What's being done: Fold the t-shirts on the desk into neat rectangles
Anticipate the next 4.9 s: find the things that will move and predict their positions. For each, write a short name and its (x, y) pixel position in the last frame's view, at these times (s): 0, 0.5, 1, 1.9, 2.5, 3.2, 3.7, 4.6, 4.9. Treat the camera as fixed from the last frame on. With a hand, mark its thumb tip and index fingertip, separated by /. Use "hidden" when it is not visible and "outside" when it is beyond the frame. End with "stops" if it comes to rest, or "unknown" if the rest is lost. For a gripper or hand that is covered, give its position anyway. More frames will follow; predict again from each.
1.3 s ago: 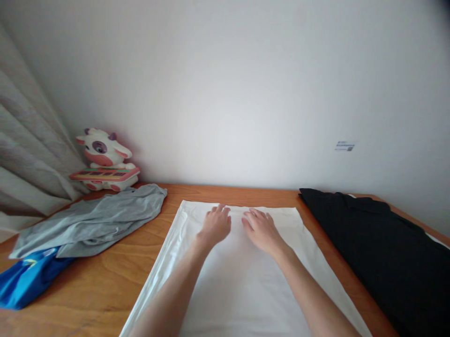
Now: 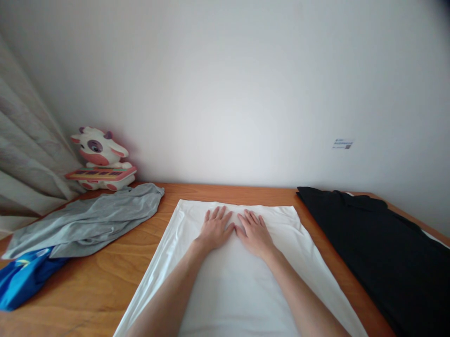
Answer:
left hand: (232, 225)/(231, 212) (213, 215)/(210, 206) (210, 213)/(207, 208) (194, 257)/(190, 237) (197, 260)/(194, 234) (198, 262)/(193, 237) (193, 254)/(184, 231) (173, 240)/(182, 227) (174, 239)/(183, 226)
right hand: (237, 227)/(238, 215) (261, 219)/(264, 209) (242, 223)/(241, 224) (236, 229)/(236, 233) (162, 232)/(166, 228) (168, 210)/(174, 205) (185, 213)/(181, 215) outside/(125, 303) outside

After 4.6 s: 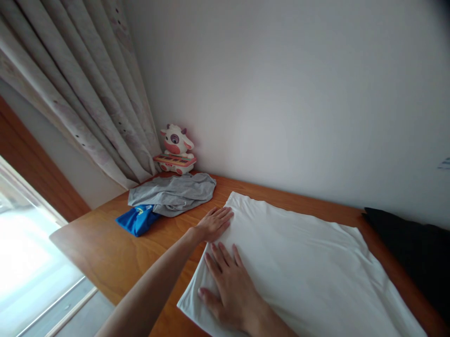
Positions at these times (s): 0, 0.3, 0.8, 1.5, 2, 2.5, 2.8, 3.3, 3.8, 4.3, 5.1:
left hand: (228, 223)/(234, 215) (228, 223)/(234, 214) (227, 222)/(234, 214) (229, 229)/(232, 218) (227, 284)/(234, 252) (193, 288)/(204, 255) (202, 287)/(211, 255) (244, 327)/(253, 280) (257, 323)/(269, 280) (371, 307)/(371, 283) (365, 293)/(369, 284)
right hand: (198, 295)/(202, 256) (184, 327)/(181, 288) outside/(182, 317) outside/(275, 295) outside/(281, 293) outside/(261, 292) outside/(257, 284) outside/(308, 304) outside outside (341, 241)/(328, 237)

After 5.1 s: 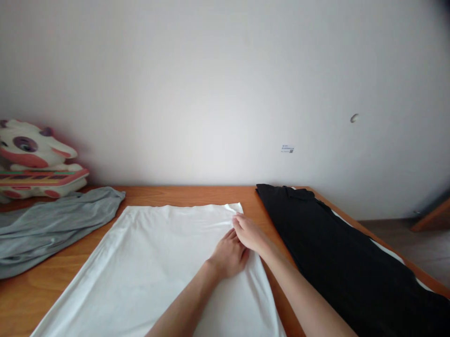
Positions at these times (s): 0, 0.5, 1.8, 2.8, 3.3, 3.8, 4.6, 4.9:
left hand: (250, 252)/(253, 243) (242, 241)/(234, 225) (239, 215)/(243, 210) (240, 222)/(242, 213) (251, 243)/(248, 228) (238, 236)/(240, 225) (156, 234)/(155, 223) (159, 227)/(158, 220)
right hand: (235, 219)/(230, 219) (234, 212)/(232, 210) (230, 242)/(235, 227) (260, 336)/(255, 285) outside/(257, 323) outside/(268, 322) (228, 217)/(235, 210) (226, 216)/(231, 208)

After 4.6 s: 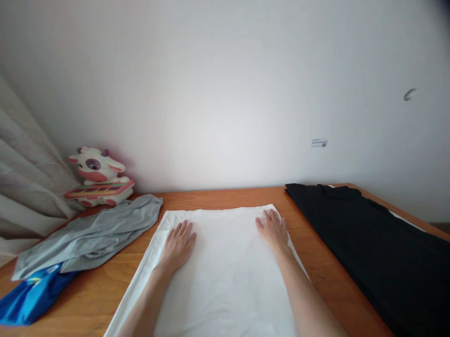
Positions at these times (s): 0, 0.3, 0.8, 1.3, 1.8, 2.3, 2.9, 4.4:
left hand: (194, 236)/(191, 225) (195, 229)/(194, 223) (203, 225)/(200, 215) (178, 221)/(182, 216) (186, 220)/(191, 216) (209, 228)/(211, 223) (212, 230)/(217, 221) outside
right hand: (260, 219)/(266, 212) (258, 218)/(261, 210) (250, 223)/(255, 213) (260, 220)/(265, 212) (261, 220)/(264, 212) (260, 220)/(265, 213) (260, 220)/(264, 213) (268, 323)/(260, 283)

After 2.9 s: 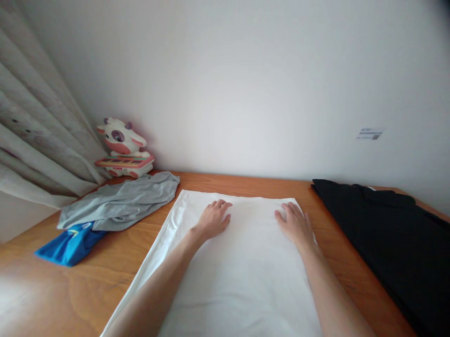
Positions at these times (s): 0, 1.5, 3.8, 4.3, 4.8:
white t-shirt: (234, 266) (234, 266) (243, 272) (318, 301) outside
left hand: (228, 215)/(232, 207) outside/(180, 316) (205, 220)/(196, 224) unknown
right hand: (278, 213)/(282, 206) (280, 317)/(275, 277) (310, 240)/(309, 241) outside outside

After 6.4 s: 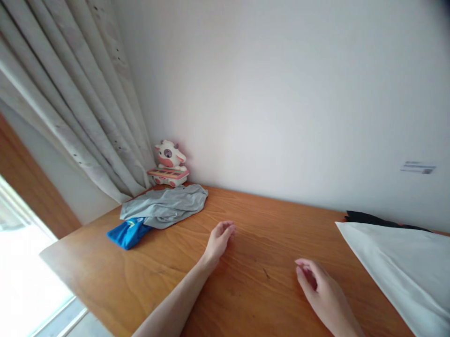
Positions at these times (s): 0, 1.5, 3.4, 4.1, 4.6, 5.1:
gray t-shirt: (166, 205) (173, 215) (291, 255) (277, 252) (285, 250) (285, 242)
left hand: (235, 228)/(232, 225) (214, 217)/(212, 223) (194, 230)/(188, 231) (247, 251)/(253, 242) (257, 280)/(257, 249) (230, 226)/(233, 222)
right hand: (299, 269)/(296, 264) (293, 274)/(293, 270) (309, 281)/(303, 260) (291, 282)/(284, 250) (309, 256)/(309, 272) (325, 251)/(324, 243)

